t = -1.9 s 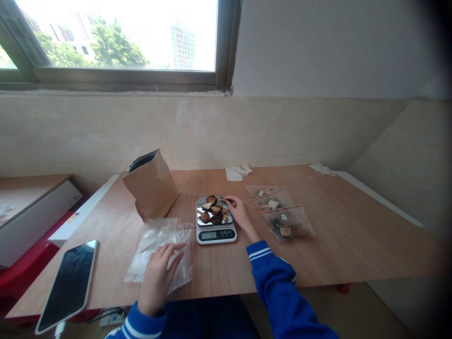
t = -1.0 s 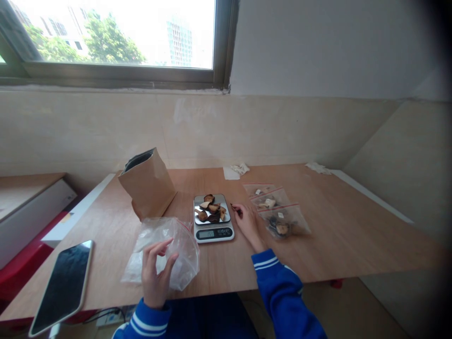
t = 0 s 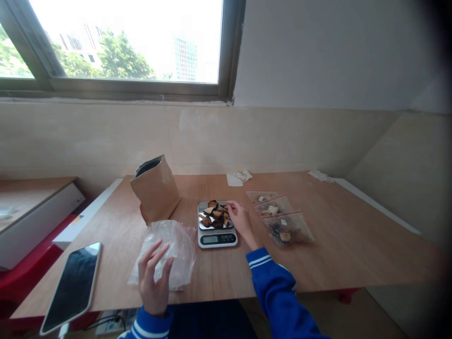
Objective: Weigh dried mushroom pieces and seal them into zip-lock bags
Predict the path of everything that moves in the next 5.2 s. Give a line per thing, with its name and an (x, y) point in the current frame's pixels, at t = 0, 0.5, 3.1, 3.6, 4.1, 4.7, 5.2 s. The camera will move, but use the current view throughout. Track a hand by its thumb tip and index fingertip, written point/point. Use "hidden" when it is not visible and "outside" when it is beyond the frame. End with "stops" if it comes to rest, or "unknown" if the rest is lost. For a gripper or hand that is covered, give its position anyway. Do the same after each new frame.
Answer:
clear zip-lock bag: (173, 250) (183, 250) hidden (182, 226) (185, 226) (184, 229) (183, 229)
handful of dried mushroom pieces: (218, 218) (218, 218) (211, 215) (218, 214) (214, 201) (191, 212) (182, 230)
left hand: (170, 258)/(166, 246) (179, 257)/(177, 244) unknown
right hand: (230, 206)/(226, 204) (193, 242)/(192, 237) (207, 202)/(203, 198) (216, 218)/(216, 204) (206, 205)/(209, 192) (188, 207)/(188, 198) (208, 204)/(205, 202)

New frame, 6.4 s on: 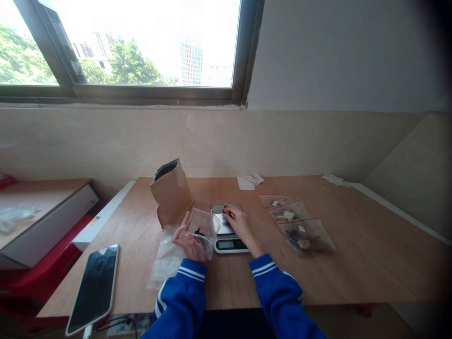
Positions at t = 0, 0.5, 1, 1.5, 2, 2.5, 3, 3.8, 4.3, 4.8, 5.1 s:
clear zip-lock bag: (201, 233) (201, 232) (201, 235) (199, 233) (200, 235) (200, 237) (222, 238) (240, 252) stops
handful of dried mushroom pieces: (227, 211) (223, 202) (202, 221) (198, 226) (199, 228) (197, 230) hidden hidden hidden hidden hidden
left hand: (188, 234)/(185, 231) (188, 233)/(185, 230) (188, 234)/(185, 230) (181, 231)/(178, 229) (181, 232)/(177, 227) (186, 240)/(182, 236) (196, 231)/(186, 220) (211, 237)/(217, 234) (213, 243)/(215, 241) stops
right hand: (224, 214)/(222, 212) (226, 203)/(223, 198) (199, 214)/(194, 210) (212, 207)/(204, 205) (220, 216)/(217, 211) (224, 221)/(220, 216) (239, 235)/(230, 218) (269, 238)/(252, 241) (265, 241)/(257, 238) (266, 243)/(258, 243) (267, 243)/(257, 242)

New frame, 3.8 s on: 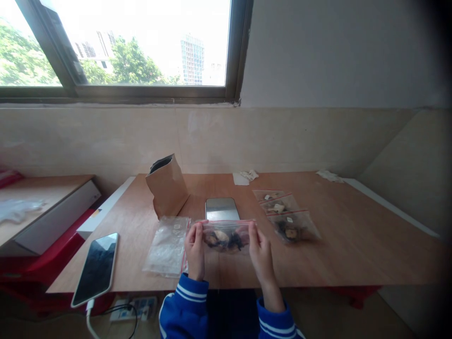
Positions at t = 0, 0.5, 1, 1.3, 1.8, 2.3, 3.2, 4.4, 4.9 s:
clear zip-lock bag: (226, 237) (226, 240) (226, 241) (227, 240) (227, 242) (225, 241) (225, 243) (225, 249) (226, 248)
left hand: (201, 225)/(207, 223) (203, 231)/(205, 229) (202, 233)/(203, 233) (203, 233)/(204, 231) (207, 235)/(207, 234) (208, 236)/(207, 233) (210, 236)/(211, 236) (218, 245)/(217, 243) (219, 243)/(218, 243)
right hand: (252, 224)/(239, 229) (250, 229)/(245, 227) (252, 231)/(246, 231) (253, 231)/(245, 230) (246, 233)/(246, 232) (243, 233)/(241, 230) (241, 232)/(237, 231) (231, 244)/(226, 242) (232, 242)/(230, 244)

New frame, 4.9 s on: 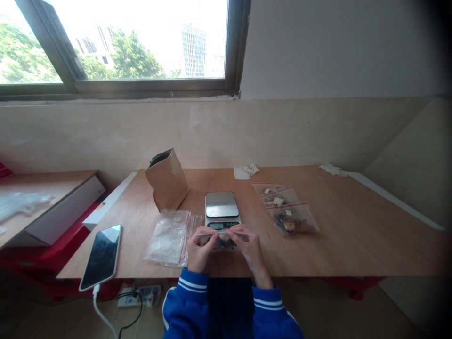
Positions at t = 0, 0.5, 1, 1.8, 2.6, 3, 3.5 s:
clear zip-lock bag: (223, 239) (223, 240) (222, 239) (225, 241) (234, 231) (284, 227) (296, 234)
left hand: (217, 234)/(216, 235) (220, 237)/(218, 236) (220, 236)/(218, 235) (221, 236)/(221, 236) (183, 220)/(195, 217) (139, 221)/(134, 215) (170, 204)/(165, 201)
right hand: (229, 233)/(227, 236) (227, 237)/(225, 236) (226, 232)/(226, 234) (243, 224)/(226, 236) (263, 213)/(249, 216) (300, 197)/(298, 202) (287, 224)/(300, 218)

